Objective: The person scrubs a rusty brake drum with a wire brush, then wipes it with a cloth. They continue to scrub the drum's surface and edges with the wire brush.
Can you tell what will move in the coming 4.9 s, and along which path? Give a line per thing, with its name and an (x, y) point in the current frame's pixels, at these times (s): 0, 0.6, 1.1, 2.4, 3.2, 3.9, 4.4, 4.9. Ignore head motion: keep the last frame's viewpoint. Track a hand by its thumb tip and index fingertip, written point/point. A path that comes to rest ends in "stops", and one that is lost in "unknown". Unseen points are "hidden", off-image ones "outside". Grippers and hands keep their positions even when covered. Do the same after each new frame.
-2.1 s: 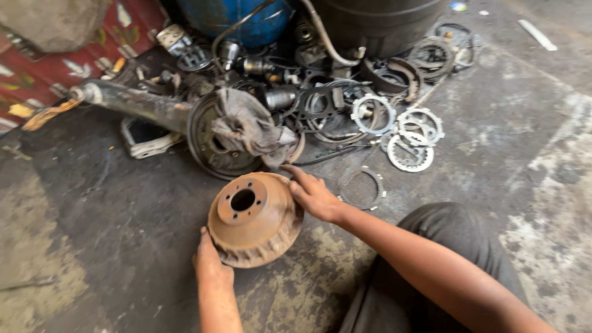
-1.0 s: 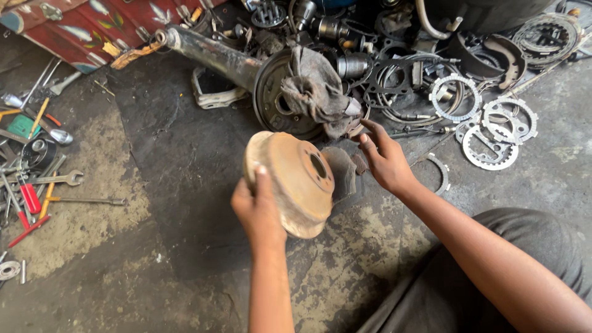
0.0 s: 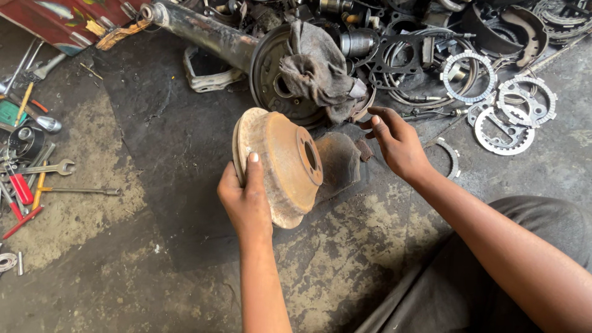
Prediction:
rusty brake drum: (279, 167) (268, 169) (268, 174) (323, 171) (331, 167) (343, 166) (325, 168) (342, 167)
left hand: (252, 154)/(261, 154) (227, 149)/(242, 154) (236, 159)/(255, 166) (229, 175)/(258, 162) (253, 159)/(279, 153) (264, 166)/(287, 165) (241, 175)/(258, 168) (256, 163)/(285, 172)
right hand: (374, 119)/(369, 111) (369, 127)/(364, 122) (369, 131)/(362, 128) (449, 144)/(375, 139) (432, 123)/(369, 141) (439, 133)/(377, 150) (442, 139)/(370, 141) (437, 135)/(376, 159)

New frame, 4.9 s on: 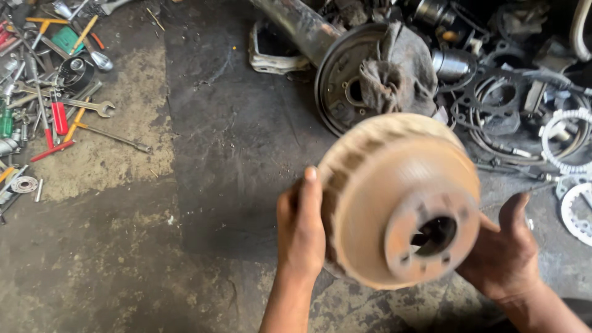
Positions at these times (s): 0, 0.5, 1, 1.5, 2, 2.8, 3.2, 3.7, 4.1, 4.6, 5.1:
rusty brake drum: (400, 202) (368, 228) (378, 198) (372, 201) (348, 207) (344, 212) (342, 207) (341, 201) (339, 194) (333, 206) (332, 206)
grey cloth rag: (401, 74) (401, 74) (401, 74) (401, 74) (401, 74) (401, 74) (401, 74) (401, 74) (401, 74) (369, 85) (448, 131)
left hand: (310, 175)/(336, 191) (273, 174)/(301, 175) (349, 169)/(344, 184) (305, 157)/(321, 169) (286, 171)/(301, 182) (304, 171)/(291, 189) (305, 172)/(289, 184) (334, 167)/(288, 163) (373, 208)/(316, 145) (373, 208)/(319, 145) (374, 205)/(322, 142)
right hand: (528, 199)/(431, 196) (472, 263)/(451, 236) (434, 173)/(398, 172) (471, 168)/(440, 162) (413, 170)/(387, 159) (413, 168)/(383, 159) (408, 163)/(381, 158) (394, 165)/(391, 154) (400, 160)/(402, 150) (376, 111)/(391, 104) (540, 72)/(529, 67)

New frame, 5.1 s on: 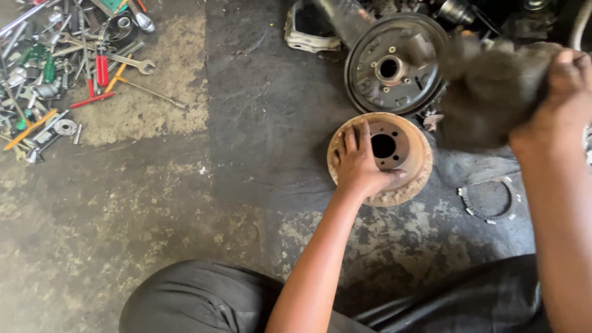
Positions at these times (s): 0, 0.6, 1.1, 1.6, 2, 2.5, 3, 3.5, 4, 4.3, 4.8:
rusty brake drum: (381, 157) (382, 144) (382, 144) (382, 144) (382, 144) (382, 144) (382, 144) (382, 144) (389, 141) (377, 153) (379, 185)
grey cloth rag: (490, 93) (453, 128) (444, 127) (424, 138) (444, 138) (442, 190) (521, 162) (533, 125) (433, 150) (414, 143) (398, 167)
left hand: (404, 177)/(360, 118) (437, 157)/(425, 139) (420, 152)/(428, 143) (428, 142)/(423, 154) (407, 147)/(412, 132) (460, 174)/(485, 156) (504, 265)/(529, 257) (392, 162)/(377, 123) (394, 194)/(353, 124) stops
right hand: (565, 58)/(556, 54) (464, 135)/(467, 99) (452, 139)/(465, 99) (416, 161)/(421, 142) (481, 131)/(472, 153) (429, 191)/(415, 190) (423, 172)/(410, 173) (495, 100)/(486, 113) (402, 178)/(402, 160) (380, 160)/(385, 143) (384, 179)/(371, 166)

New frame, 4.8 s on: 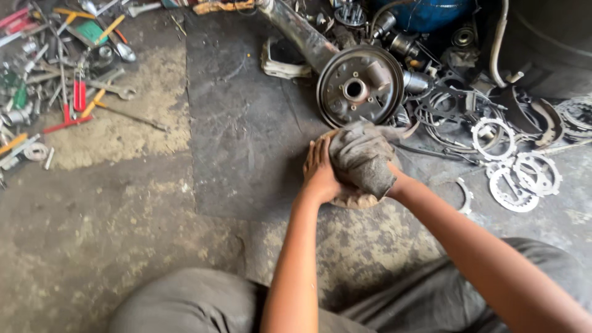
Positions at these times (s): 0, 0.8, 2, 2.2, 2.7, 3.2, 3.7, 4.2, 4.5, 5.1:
rusty brake drum: (350, 168) (362, 163) (355, 137) (354, 133) (349, 137) (355, 143) (349, 145) (358, 155) (355, 152) (346, 145)
grey cloth rag: (363, 157) (519, 188) (384, 148) (388, 169) (365, 143) (385, 168) (375, 143) (353, 152) (353, 144) (381, 168)
left hand: (359, 193)/(324, 133) (364, 193)/(326, 134) (360, 180)/(318, 138) (358, 179)/(317, 135) (360, 180)/(315, 136) (352, 187)/(325, 136) (365, 192)/(326, 137) (352, 193)/(309, 150) (360, 194)/(308, 154) (350, 192)/(308, 152)
right hand: (352, 181)/(340, 170) (427, 139)/(436, 131) (361, 145)/(357, 128) (372, 190)/(369, 171) (352, 142)/(341, 129) (356, 196)/(373, 160) (356, 157)/(358, 131) (325, 179)/(314, 152) (336, 148)/(333, 140) (361, 193)/(365, 169)

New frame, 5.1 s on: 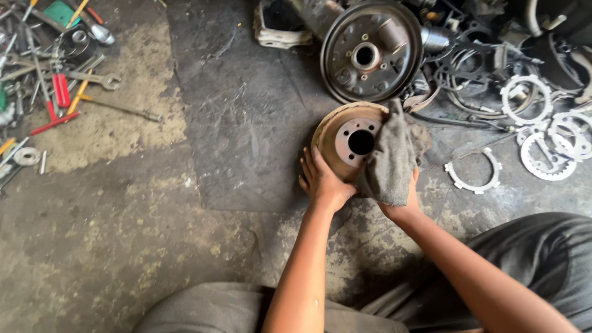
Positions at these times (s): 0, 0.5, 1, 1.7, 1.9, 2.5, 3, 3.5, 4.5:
grey cloth rag: (393, 155) (368, 135) (358, 143) (369, 139) (369, 135) (373, 149) (367, 140) (363, 142) (362, 140)
left hand: (359, 186)/(309, 143) (371, 185)/(309, 145) (360, 184)/(310, 143) (371, 195)/(315, 142) (370, 193)/(316, 142) (360, 191)/(314, 143) (371, 193)/(318, 141) (365, 187)/(321, 140) (373, 190)/(315, 139)
right hand: (371, 184)/(375, 158) (356, 148)/(346, 128) (341, 184)/(320, 156) (348, 165)/(342, 128) (339, 144)/(352, 114) (369, 180)/(390, 139) (358, 157)/(346, 118) (344, 174)/(354, 136) (355, 148)/(369, 117)

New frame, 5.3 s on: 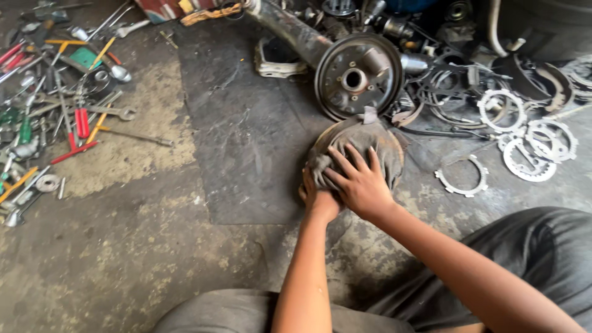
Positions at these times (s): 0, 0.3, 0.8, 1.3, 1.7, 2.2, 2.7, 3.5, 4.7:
rusty brake drum: (356, 161) (354, 158) (350, 160) (348, 162) (353, 166) (356, 159) (360, 147) stops
grey cloth rag: (359, 155) (352, 152) (332, 119) (377, 148) (362, 215) outside (429, 146) (443, 177) (430, 101)
left hand: (352, 191)/(320, 158) (358, 196)/(307, 163) (359, 197)/(307, 156) (356, 198)/(307, 159) (343, 186)/(307, 161) (360, 199)/(308, 157) (399, 156)/(388, 144) (425, 149)/(419, 150) (335, 128)/(332, 125)
right hand: (339, 192)/(327, 168) (353, 176)/(357, 148) (336, 119)/(345, 118) (378, 170)/(387, 155) (365, 242)/(363, 230) outside (479, 105)/(415, 105) (437, 147)/(427, 153) (451, 113)/(439, 104)

